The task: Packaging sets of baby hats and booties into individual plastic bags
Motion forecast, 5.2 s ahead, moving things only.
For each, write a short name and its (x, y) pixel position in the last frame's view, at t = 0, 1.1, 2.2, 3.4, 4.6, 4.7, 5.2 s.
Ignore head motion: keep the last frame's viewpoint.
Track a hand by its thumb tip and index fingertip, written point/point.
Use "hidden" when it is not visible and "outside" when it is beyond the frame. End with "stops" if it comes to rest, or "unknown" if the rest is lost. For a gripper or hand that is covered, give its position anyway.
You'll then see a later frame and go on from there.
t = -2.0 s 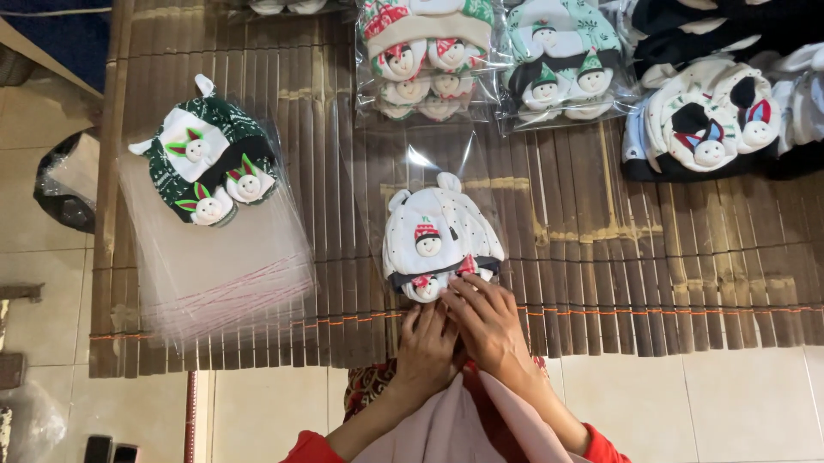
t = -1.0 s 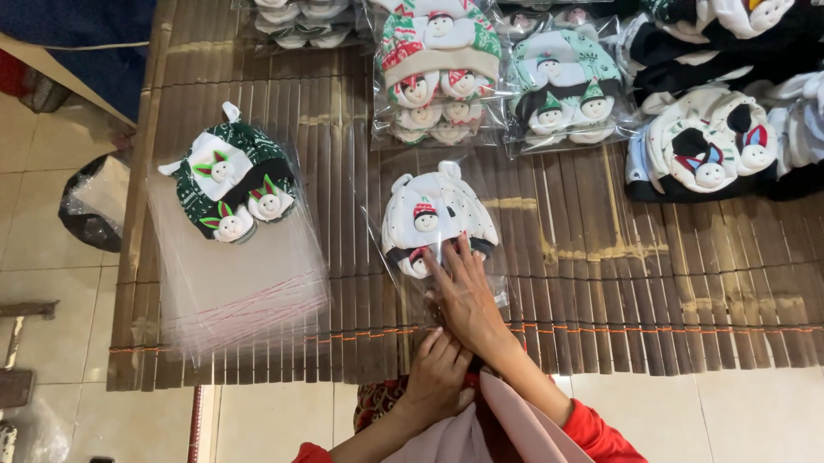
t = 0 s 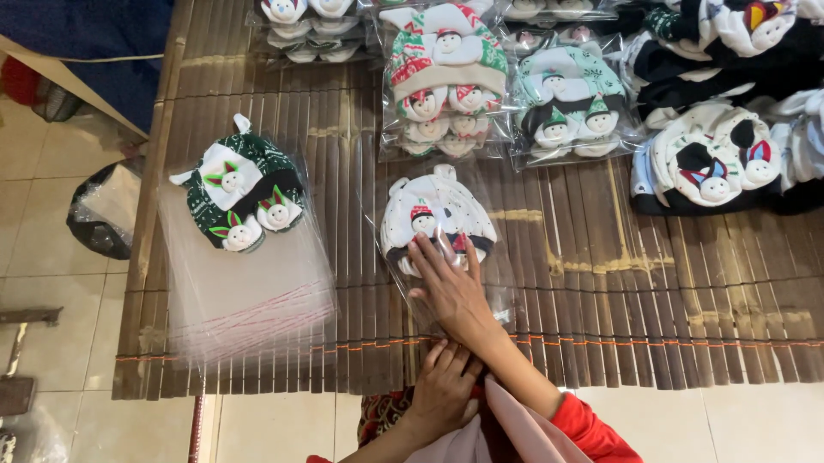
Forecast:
white dotted hat and booties set with red snowmen: (436, 225) (443, 221) (445, 233) (445, 238) (438, 247) (440, 247) (437, 241)
left hand: (478, 394)/(483, 352) (420, 315)/(412, 294) (401, 294)/(369, 256) (413, 304)/(382, 244) (395, 284)/(379, 269) (391, 279)/(368, 265) (399, 284)/(340, 255)
right hand: (406, 292)/(413, 243) (508, 309)/(518, 314) (519, 261)/(528, 240) (506, 290)/(507, 256) (511, 281)/(518, 246) (504, 275)/(510, 250) (501, 265)/(536, 229)

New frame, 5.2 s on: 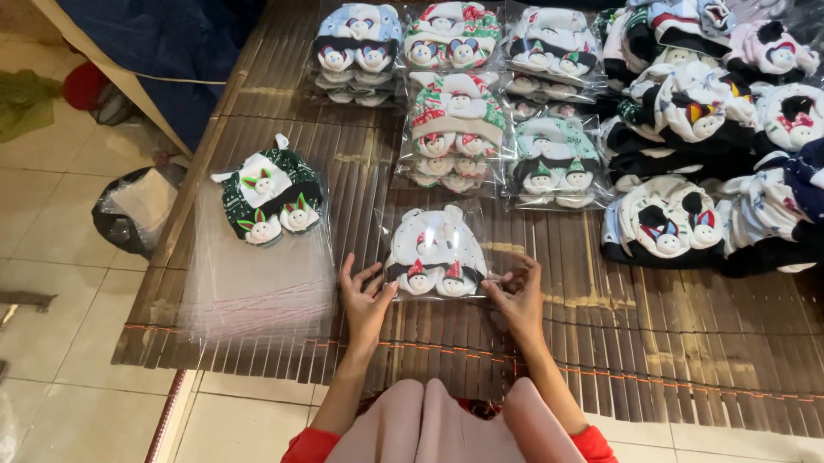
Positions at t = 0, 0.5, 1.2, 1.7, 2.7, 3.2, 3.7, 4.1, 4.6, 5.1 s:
white dotted hat and booties set with red snowmen: (435, 253) (437, 259) (435, 263) (441, 262) (557, 132) (571, 141) stops
clear plastic bag: (435, 253) (435, 259) (433, 264) (439, 263) (557, 132) (571, 141) stops
cream baby hat with black brim: (667, 219) (667, 219) (667, 219) (667, 219) (667, 219) (667, 219) (667, 222) (671, 228) (533, 270) (459, 261)
cream bootie with bunny face: (702, 220) (702, 220) (702, 220) (702, 220) (702, 220) (702, 220) (704, 218) (703, 224) (572, 261) (487, 248)
cream bootie with bunny face: (661, 231) (661, 231) (661, 231) (661, 231) (661, 231) (661, 231) (663, 234) (670, 233) (526, 285) (449, 283)
left hand: (396, 288)/(347, 256) (404, 296)/(375, 245) (409, 284)/(383, 245) (414, 280)/(378, 246) (543, 170)/(539, 127) (538, 269)/(539, 242) (536, 292)/(541, 261) (584, 277)/(599, 281) (521, 253)/(522, 254) (436, 238)/(421, 206)
right hand: (487, 283)/(519, 257) (482, 289)/(508, 251) (475, 285)/(498, 245) (478, 287)/(502, 248) (593, 154)/(590, 138) (620, 252)/(662, 214) (679, 256)/(680, 231) (702, 257)/(709, 234) (546, 305)/(541, 280) (486, 292)/(489, 263)

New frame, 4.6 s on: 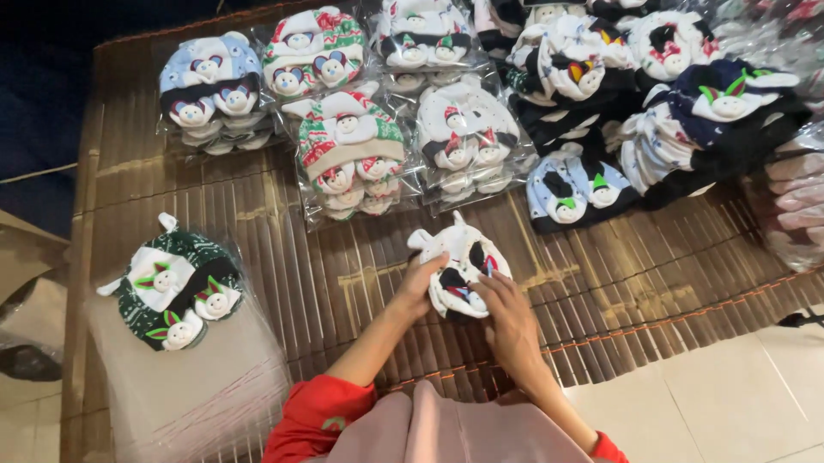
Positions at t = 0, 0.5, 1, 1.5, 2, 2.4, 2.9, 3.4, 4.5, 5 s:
cream baby hat with black brim: (463, 268) (388, 285) (388, 280) (388, 280) (393, 277) (388, 272) (392, 278) stops
cream bootie with bunny face: (488, 266) (406, 278) (442, 258) (452, 256) (406, 291) (413, 297) (420, 304) (427, 310) hidden (427, 303)
cream bootie with bunny face: (457, 293) (382, 315) (392, 313) (388, 305) (374, 280) (381, 282) (390, 284) (400, 287) (399, 297) (398, 323)
left hand: (449, 253)/(451, 251) (355, 272)/(329, 245) (401, 311)/(414, 294) (402, 298)/(402, 293) (393, 278)/(391, 277) (411, 279)/(410, 277) (411, 287)/(410, 287) (408, 311)/(412, 294) (390, 321)/(379, 324) (378, 327)/(395, 309)
right hand: (480, 306)/(469, 285) (422, 311)/(415, 284) (464, 270)/(459, 265) (471, 271)/(471, 260) (411, 321)/(401, 305) (422, 313)/(409, 304) (421, 310)/(415, 302) (449, 309)/(433, 308) (417, 306)/(418, 288) (397, 338)/(390, 332)

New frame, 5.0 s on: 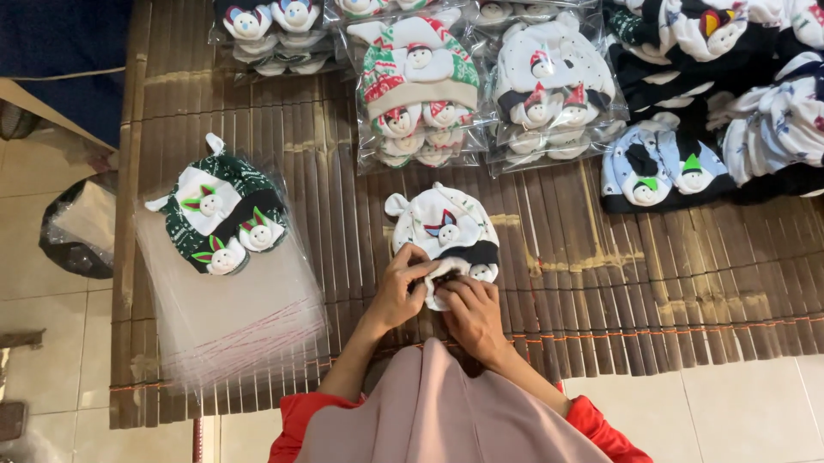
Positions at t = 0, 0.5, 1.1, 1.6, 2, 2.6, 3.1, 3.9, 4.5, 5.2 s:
cream bootie with bunny face: (444, 283) hidden hidden (434, 288) (430, 286) (428, 286) (426, 289) (428, 283) hidden hidden
left hand: (422, 282)/(443, 267) (437, 279)/(456, 267) (425, 277)/(459, 268) (426, 276)/(431, 275) (426, 281)/(418, 270) (420, 282)/(417, 274) (418, 278)/(412, 275) (418, 280)/(405, 252) (461, 274)/(456, 268) (461, 265)/(460, 248)
right hand: (441, 298)/(435, 291) (442, 295)/(436, 294) (433, 296)/(432, 293) (446, 282)/(445, 275) (433, 277)/(441, 268) (437, 276)/(434, 284) (435, 280)/(430, 288) (435, 269)/(439, 259) (465, 269)/(468, 268) (469, 263)/(477, 247)

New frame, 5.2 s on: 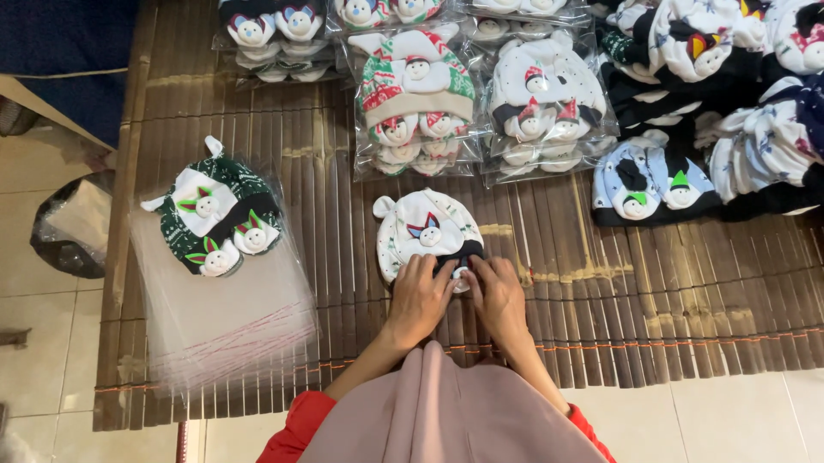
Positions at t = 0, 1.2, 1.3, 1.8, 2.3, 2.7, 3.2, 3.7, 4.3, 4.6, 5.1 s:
cream bootie with bunny face: (462, 278) (465, 280) (464, 280) (464, 280) (465, 278) (465, 280) (465, 280) (464, 279) (455, 286) (472, 280) (480, 277)
left hand: (455, 277)/(455, 260) (450, 276)/(454, 273) (450, 276)/(454, 272) (451, 273)/(455, 271) (450, 273)/(454, 272) (451, 274)/(455, 272) (450, 270)/(454, 266) (445, 273)/(456, 267) (443, 284)/(446, 270) (408, 282)/(408, 265) (219, 237)/(151, 233)
right hand: (463, 274)/(472, 259) (480, 264)/(485, 261) (475, 269)/(480, 263) (480, 269)/(483, 259) (497, 261)/(488, 258) (478, 270)/(476, 258) (474, 267)/(477, 264) (473, 264)/(473, 260) (463, 270)/(470, 260) (486, 267)/(488, 260) (414, 300)/(408, 294)

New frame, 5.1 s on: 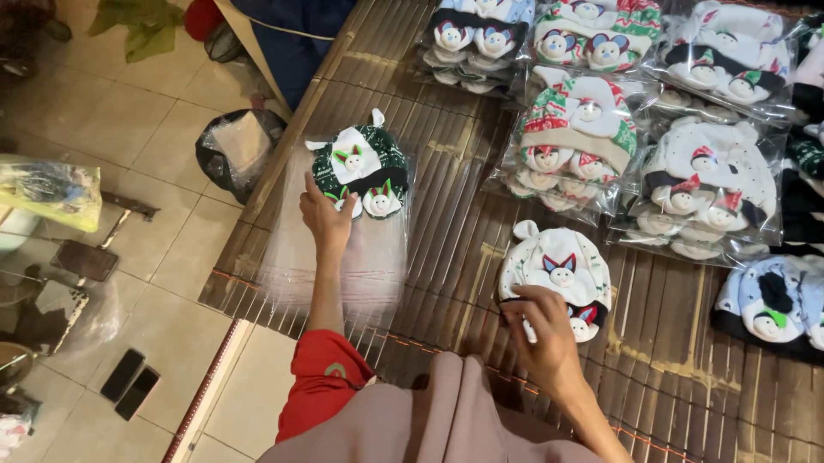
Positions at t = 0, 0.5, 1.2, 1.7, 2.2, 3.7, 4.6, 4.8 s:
cream baby hat with black brim: (558, 277) (558, 277) (558, 277) (558, 277) (560, 281) (609, 293) (630, 302) (575, 320)
green patterned hat and booties set: (359, 171) (328, 183) (328, 182) (333, 186) (335, 188) (346, 187) stops
clear plastic bag: hidden (347, 249) (355, 243) (421, 287) (450, 285) (491, 259) (488, 261) (483, 264)
left hand: (353, 197)/(309, 173) (310, 190)/(283, 182) (310, 193)/(284, 184) (315, 196)/(289, 185) (391, 203)/(392, 195) (481, 336)/(476, 307) (472, 318)/(479, 323) (485, 325)/(486, 310)
right hand: (509, 317)/(507, 310) (383, 263)/(378, 245) (378, 245)/(364, 233) (472, 269)/(455, 260) (586, 283)/(619, 275) (564, 329)/(621, 295) (621, 332)/(645, 303) (576, 364)/(590, 327)

